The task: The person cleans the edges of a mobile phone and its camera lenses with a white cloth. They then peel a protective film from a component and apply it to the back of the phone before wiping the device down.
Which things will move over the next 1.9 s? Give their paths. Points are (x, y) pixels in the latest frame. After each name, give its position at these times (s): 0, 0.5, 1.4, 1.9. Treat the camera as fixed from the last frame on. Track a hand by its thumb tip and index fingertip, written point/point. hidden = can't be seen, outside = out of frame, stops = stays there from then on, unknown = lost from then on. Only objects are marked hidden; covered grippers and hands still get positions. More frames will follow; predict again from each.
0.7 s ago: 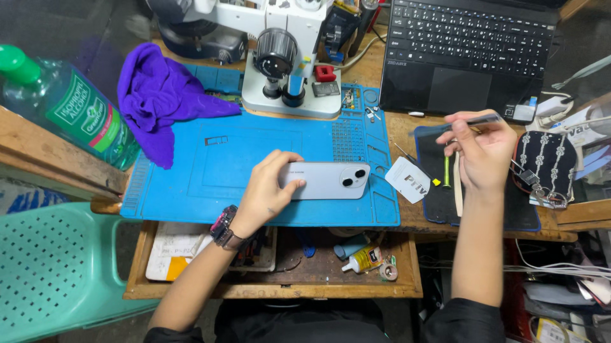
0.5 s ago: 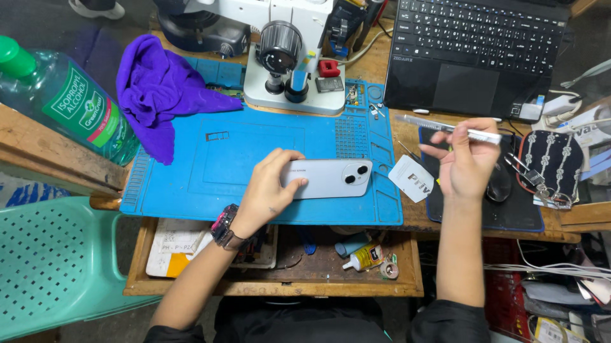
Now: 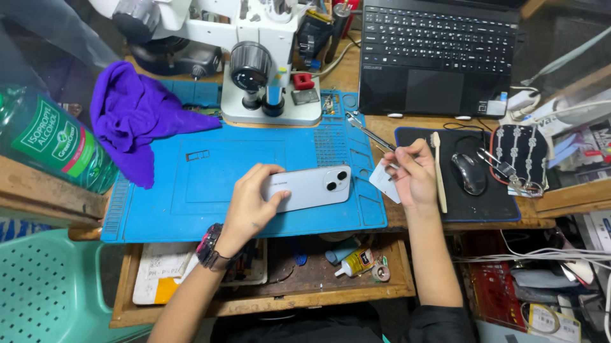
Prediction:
slim metal hand tool: (375, 138) (394, 146) hidden hidden
right hand: (402, 152)/(411, 153) (399, 171)/(399, 157) (380, 178)/(371, 171) (336, 179)/(333, 172)

